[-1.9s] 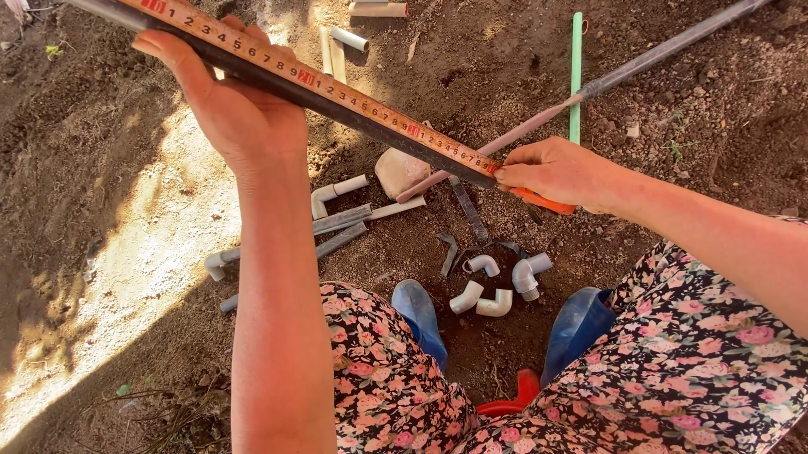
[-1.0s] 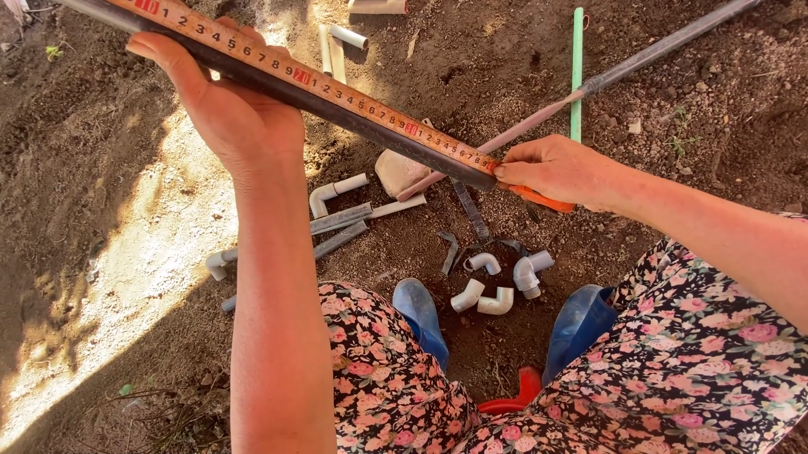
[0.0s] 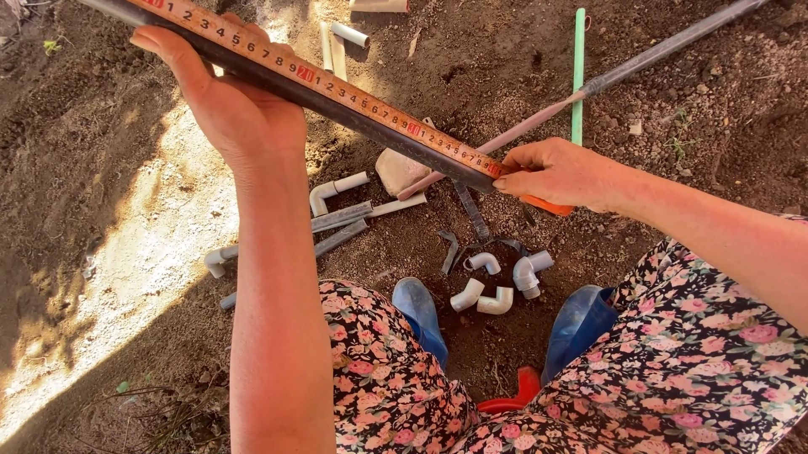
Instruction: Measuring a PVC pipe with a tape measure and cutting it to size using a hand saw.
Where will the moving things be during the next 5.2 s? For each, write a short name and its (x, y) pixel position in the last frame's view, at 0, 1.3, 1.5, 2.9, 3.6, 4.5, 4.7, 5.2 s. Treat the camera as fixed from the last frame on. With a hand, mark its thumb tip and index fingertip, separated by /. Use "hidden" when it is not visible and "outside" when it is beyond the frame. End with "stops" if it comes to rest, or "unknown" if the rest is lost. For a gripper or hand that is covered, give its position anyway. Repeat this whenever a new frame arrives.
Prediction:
dark gray PVC pipe: (283, 87) (286, 85) (286, 85) (289, 80) (398, 224) (410, 257) (395, 241) (246, 262)
orange tape measure: (545, 201) (550, 192) (545, 195) (546, 191) (551, 205) (568, 205) (578, 203) (662, 199)
left hand: (145, 41)/(215, 26) (138, 54)/(179, 3) (136, 53)/(177, 3) (179, 48)/(217, 25) (513, 168)/(503, 139) (518, 196)/(514, 194) (513, 189)/(508, 188) (332, 184)/(336, 188)
right hand: (500, 185)/(500, 196) (507, 173)/(505, 184) (504, 176)/(499, 181) (513, 170)/(492, 157) (515, 194)/(508, 187) (534, 198)/(521, 193) (531, 188)/(526, 169) (615, 187)/(631, 173)

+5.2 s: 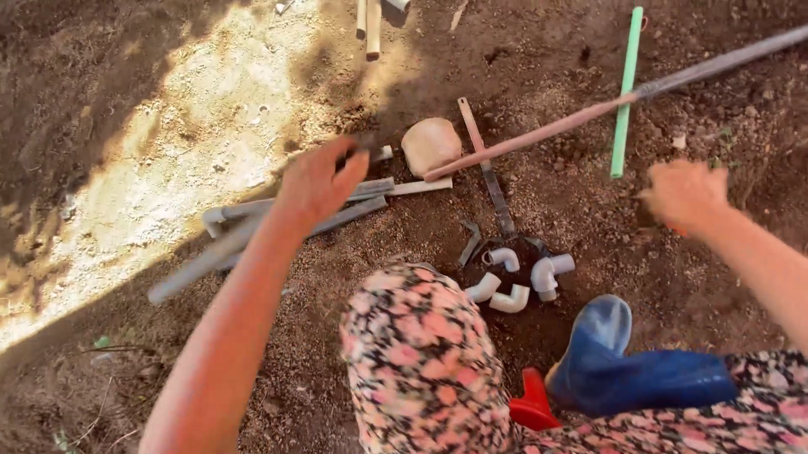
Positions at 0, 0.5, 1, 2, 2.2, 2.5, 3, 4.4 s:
dark gray PVC pipe: (259, 223) (341, 326) (364, 299) (352, 305) (353, 307) (351, 312) (343, 199) (365, 193)
hand saw blade with black wrapped handle: (487, 170) (487, 170) (487, 170) (487, 170) (487, 170) (487, 170) (492, 160) (458, 142)
long pink and gray pipe: (625, 100) (625, 100) (625, 100) (643, 95) (619, 109) stops
thin white PVC pipe: (410, 188) (410, 188) (410, 188) (410, 188) (337, 176) (297, 183) (282, 198) (282, 198)
left hand: (363, 154)/(362, 162) (358, 279)/(375, 283) (392, 258)/(402, 262) (414, 254)/(413, 252) (420, 258)/(417, 255) (416, 262)/(413, 260) (442, 153)/(433, 158) (446, 149)/(430, 145)
right hand: (636, 205)/(653, 194) (409, 199)/(380, 171) (372, 203)/(363, 199) (549, 172)/(548, 182) (435, 201)/(429, 191) (390, 205)/(376, 194) (508, 205)/(516, 188) (492, 188)/(489, 175)

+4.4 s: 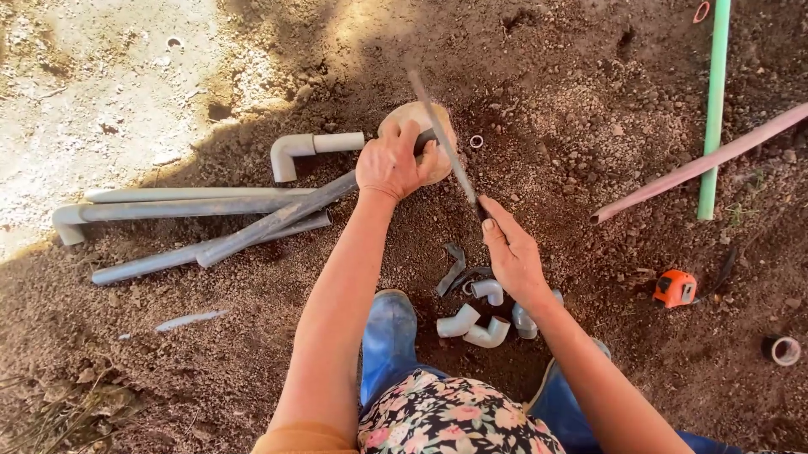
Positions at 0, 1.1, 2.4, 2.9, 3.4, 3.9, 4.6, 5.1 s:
hand saw blade with black wrapped handle: (460, 170) (461, 198) (436, 172) (436, 175) (431, 164) (426, 149) (438, 182) (433, 173)
right hand: (490, 223)/(486, 199) (485, 236)/(475, 220) (468, 217)/(460, 202) (470, 223)/(461, 206) (466, 215)/(458, 199) (462, 202)/(457, 186) (471, 230)/(465, 213) (465, 226)/(461, 205)

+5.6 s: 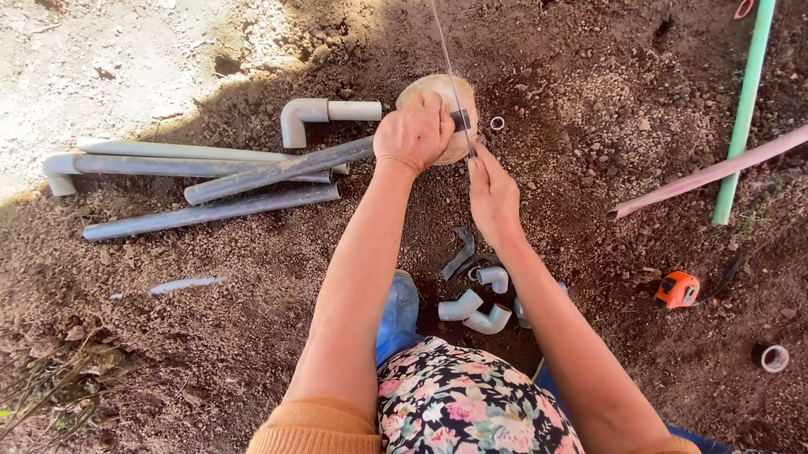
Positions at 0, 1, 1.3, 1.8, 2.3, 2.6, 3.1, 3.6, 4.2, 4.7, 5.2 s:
hand saw blade with black wrapped handle: (457, 97) (456, 96) (464, 134) (456, 97) (474, 157) (468, 135) (465, 132) (458, 109) (474, 170) (457, 100) (474, 170)
right hand: (477, 166)/(475, 147) (471, 155)/(471, 134) (481, 196)/(478, 177) (476, 161)/(476, 143) (489, 216)/(486, 197) (485, 192)/(481, 175) (479, 194)/(479, 174) (474, 168)/(475, 147) (493, 229)/(492, 210) (468, 157)/(469, 138) (489, 228)/(490, 208)

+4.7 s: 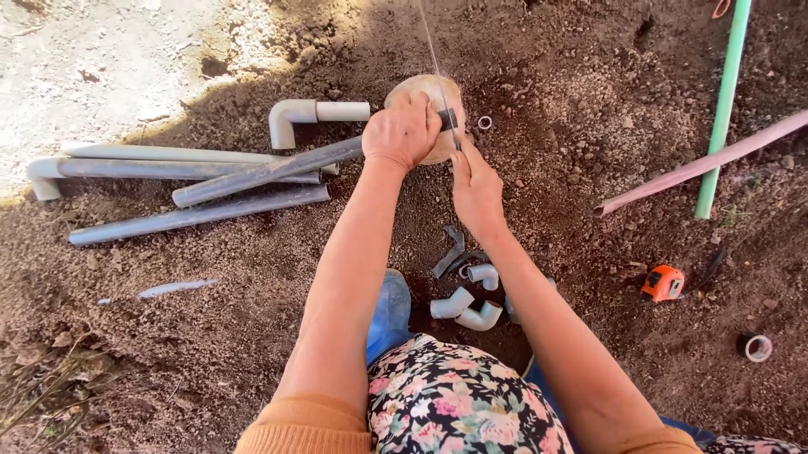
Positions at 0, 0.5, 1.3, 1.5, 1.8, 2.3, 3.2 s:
hand saw blade with black wrapped handle: (446, 98) (464, 168) (461, 156) (463, 163) (444, 98) (463, 164) (463, 159)
right hand: (457, 155)/(459, 137) (480, 226)/(480, 206) (474, 214)/(474, 193) (474, 222)/(478, 200) (459, 159)/(458, 139) (475, 222)/(477, 201) (475, 220)/(476, 198)

